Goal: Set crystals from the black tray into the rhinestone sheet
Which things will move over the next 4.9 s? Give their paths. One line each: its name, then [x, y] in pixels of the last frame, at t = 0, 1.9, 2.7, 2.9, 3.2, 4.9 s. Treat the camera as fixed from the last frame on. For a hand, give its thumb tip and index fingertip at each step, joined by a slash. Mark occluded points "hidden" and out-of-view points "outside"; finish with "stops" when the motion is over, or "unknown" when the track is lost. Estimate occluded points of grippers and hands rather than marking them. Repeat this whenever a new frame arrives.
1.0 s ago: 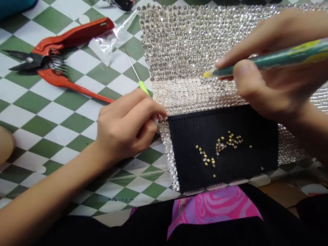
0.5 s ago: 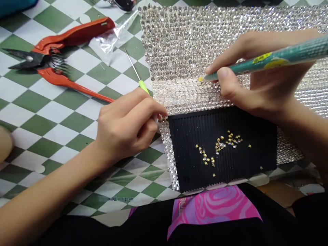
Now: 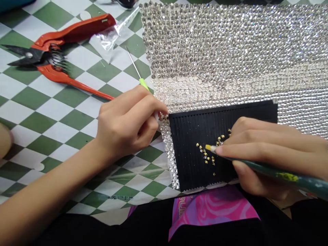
green wax-tip crystal picker pen: [274, 173] hidden [264, 167] [263, 167] [265, 169] [273, 66]

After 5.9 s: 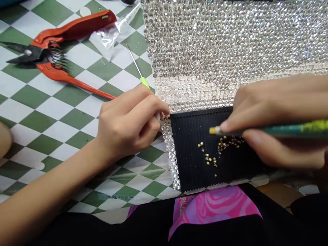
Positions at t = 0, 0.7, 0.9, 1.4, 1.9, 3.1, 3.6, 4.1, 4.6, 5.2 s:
green wax-tip crystal picker pen: [279, 130] [270, 163] [274, 157] [274, 149] hidden [273, 145] [270, 147] [270, 148] [276, 133] [261, 76]
right hand: [242, 126]/[228, 137] [223, 158]/[226, 165] [231, 149]/[224, 162] [229, 144]/[223, 161] unknown

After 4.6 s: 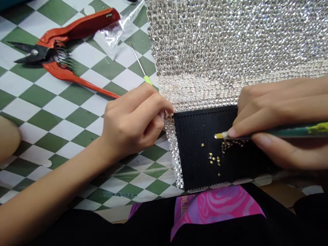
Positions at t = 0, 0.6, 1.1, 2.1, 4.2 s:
green wax-tip crystal picker pen: [284, 132] [268, 73] [274, 147] [277, 93] [290, 70]
right hand: [243, 129]/[236, 141] [219, 86]/[208, 75] [223, 142]/[215, 150] [235, 95]/[213, 99] [242, 64]/[222, 71]

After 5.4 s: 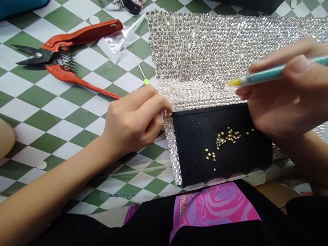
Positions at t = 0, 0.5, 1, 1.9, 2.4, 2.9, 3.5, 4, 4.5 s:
green wax-tip crystal picker pen: [279, 72] [293, 133] [290, 162] [288, 158] [289, 96] [249, 76] [283, 140] [280, 170] [276, 129]
right hand: [297, 57]/[274, 74] [299, 132]/[276, 118] [272, 150]/[253, 145] [270, 153]/[257, 141] [276, 90]/[257, 79] [194, 80]/[186, 80] [263, 139]/[245, 125] [255, 157]/[246, 146] [255, 128]/[237, 121]

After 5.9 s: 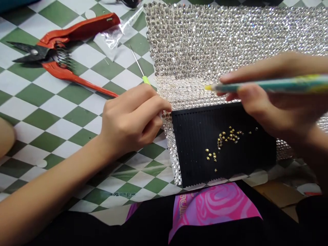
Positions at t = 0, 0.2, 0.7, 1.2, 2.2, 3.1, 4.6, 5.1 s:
green wax-tip crystal picker pen: [277, 85] [250, 53] [249, 57] [252, 54] [283, 171] [280, 83] [284, 176] [284, 176]
right hand: [226, 80]/[207, 79] [188, 66]/[180, 73] [181, 69]/[177, 73] [191, 57]/[185, 68] [255, 153]/[236, 151] [234, 82]/[217, 84] [256, 158]/[237, 159] [236, 159]/[223, 150]

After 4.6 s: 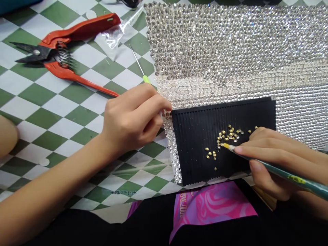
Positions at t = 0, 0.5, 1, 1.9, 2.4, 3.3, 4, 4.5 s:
green wax-tip crystal picker pen: [282, 173] [282, 173] [276, 146] [265, 96] [270, 104] [280, 118] [231, 39] hidden
right hand: [255, 156]/[236, 157] [235, 157]/[223, 149] unknown

